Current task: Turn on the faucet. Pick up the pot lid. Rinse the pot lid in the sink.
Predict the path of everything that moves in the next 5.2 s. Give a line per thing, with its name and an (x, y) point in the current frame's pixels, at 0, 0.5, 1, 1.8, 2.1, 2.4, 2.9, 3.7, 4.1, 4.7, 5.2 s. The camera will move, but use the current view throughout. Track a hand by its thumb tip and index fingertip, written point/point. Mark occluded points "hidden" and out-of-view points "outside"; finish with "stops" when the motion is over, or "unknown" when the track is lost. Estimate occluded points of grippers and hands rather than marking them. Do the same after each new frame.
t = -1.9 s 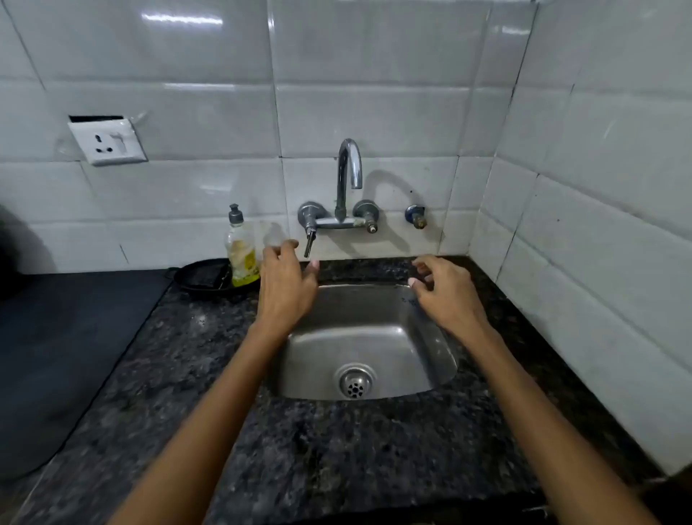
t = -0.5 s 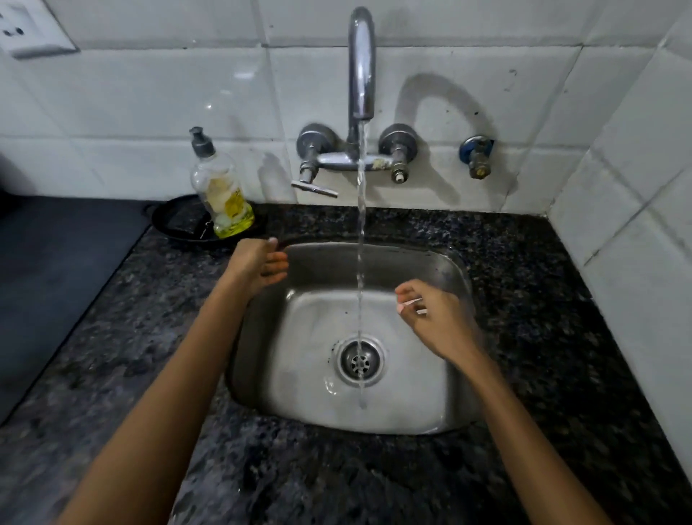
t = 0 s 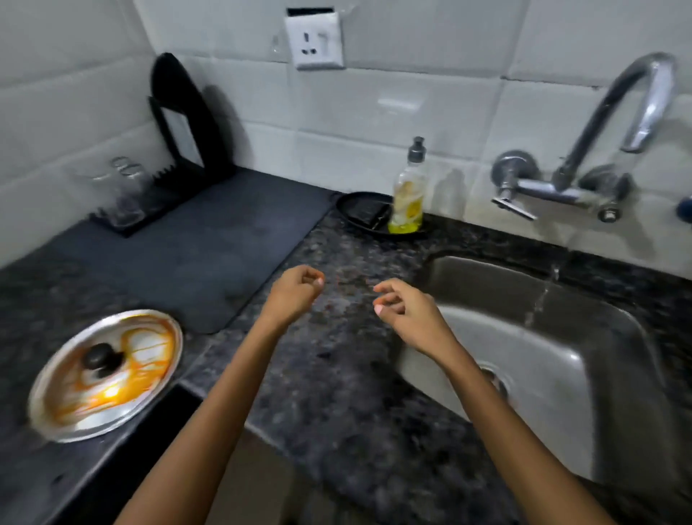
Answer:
steel pot lid with black knob: (106, 373) (106, 373) (103, 372) (355, 288) (497, 323) (546, 351) (542, 316) (528, 339) (526, 353) (545, 336) (545, 337)
left hand: (322, 281)/(326, 284) (103, 340)/(102, 326) (121, 348)/(91, 359) (346, 286)/(345, 309) (443, 299)/(458, 307) (470, 289)/(491, 307) (477, 290)/(495, 291) (459, 310)/(473, 313) (457, 318)/(472, 324) (480, 312)/(496, 308) (478, 326)/(494, 317)
right hand: (377, 304)/(374, 289) (184, 326)/(184, 311) (169, 332)/(165, 324) (433, 307)/(420, 309) (592, 355)/(587, 349) (642, 380)/(640, 372) (633, 323)/(633, 315) (617, 356)/(613, 342) (623, 371)/(602, 361) (488, 316)/(492, 289) (492, 317)/(495, 290)

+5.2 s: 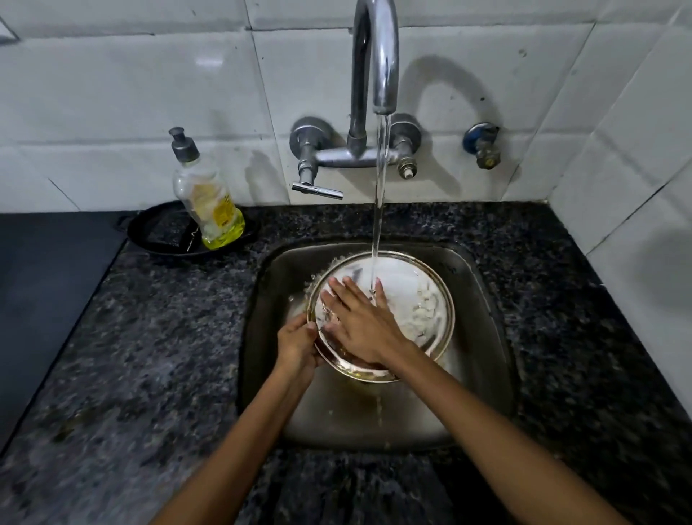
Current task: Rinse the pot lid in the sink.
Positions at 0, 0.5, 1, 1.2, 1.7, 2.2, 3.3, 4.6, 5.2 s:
steel pot lid with black knob: (381, 316) (359, 312) (364, 312) (351, 307) (344, 303) (367, 289) (363, 286) (372, 318) (361, 282)
left hand: (319, 331)/(330, 316) (298, 323)/(310, 311) (301, 318)/(314, 305) (294, 320)/(300, 304) (291, 319)/(293, 306) (300, 247)/(315, 281) (330, 257)/(347, 247) (334, 268)/(349, 289) (311, 248)/(330, 256)
right hand: (327, 318)/(323, 283) (370, 304)/(386, 264) (365, 283)/(374, 247) (348, 326)/(357, 288) (362, 323)/(366, 287) (369, 250)/(374, 257) (368, 223)/(396, 242) (363, 236)/(376, 225) (325, 231)/(334, 215)

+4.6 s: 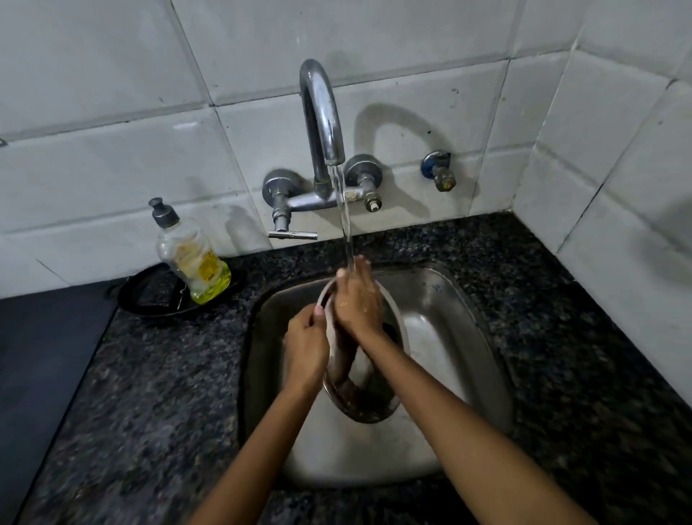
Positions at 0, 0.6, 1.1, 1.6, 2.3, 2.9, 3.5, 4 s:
steel pot lid with black knob: (362, 349) (346, 316) (337, 317) (348, 319) (346, 322) (349, 331) (385, 320) (363, 324)
left hand: (317, 306)/(335, 323) (293, 290)/(312, 295) (289, 317)/(293, 308) (296, 325)/(309, 316) (289, 342)/(299, 331) (311, 301)/(332, 302) (325, 293)/(315, 276) (293, 246)/(296, 250)
right hand: (342, 271)/(353, 258) (303, 272)/(312, 255) (348, 320)/(361, 298) (335, 344)/(327, 315) (342, 326)/(352, 280) (350, 286)/(350, 285) (411, 263)/(410, 273) (373, 273)/(370, 284)

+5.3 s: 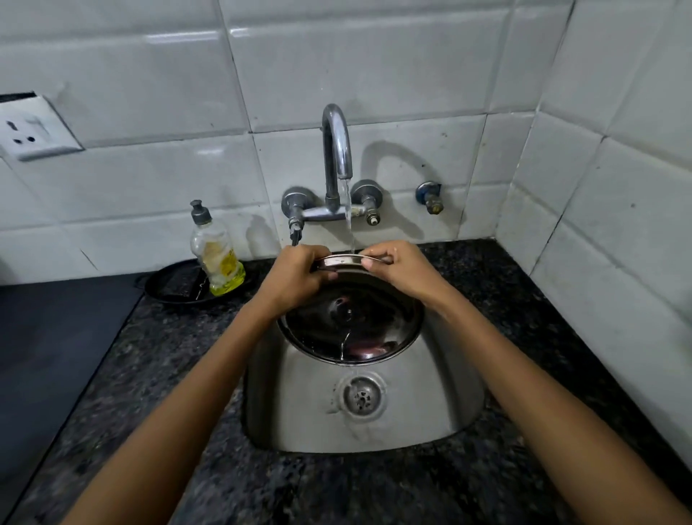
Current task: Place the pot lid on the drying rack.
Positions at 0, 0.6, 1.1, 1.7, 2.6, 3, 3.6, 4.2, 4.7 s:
steel pot lid with black knob: (349, 310) (348, 280) (349, 267) (352, 264) (351, 281) (253, 290) outside outside outside
left hand: (334, 274)/(327, 276) (320, 246)/(308, 253) (318, 230)/(309, 238) (320, 228)/(312, 235) (320, 246)/(309, 255) (202, 274)/(199, 279) outside outside outside
right hand: (359, 262)/(351, 258) (391, 265)/(389, 256) (394, 248)/(402, 243) (397, 244)/(408, 240) (391, 262)/(398, 258) (289, 364)/(291, 273) outside outside outside

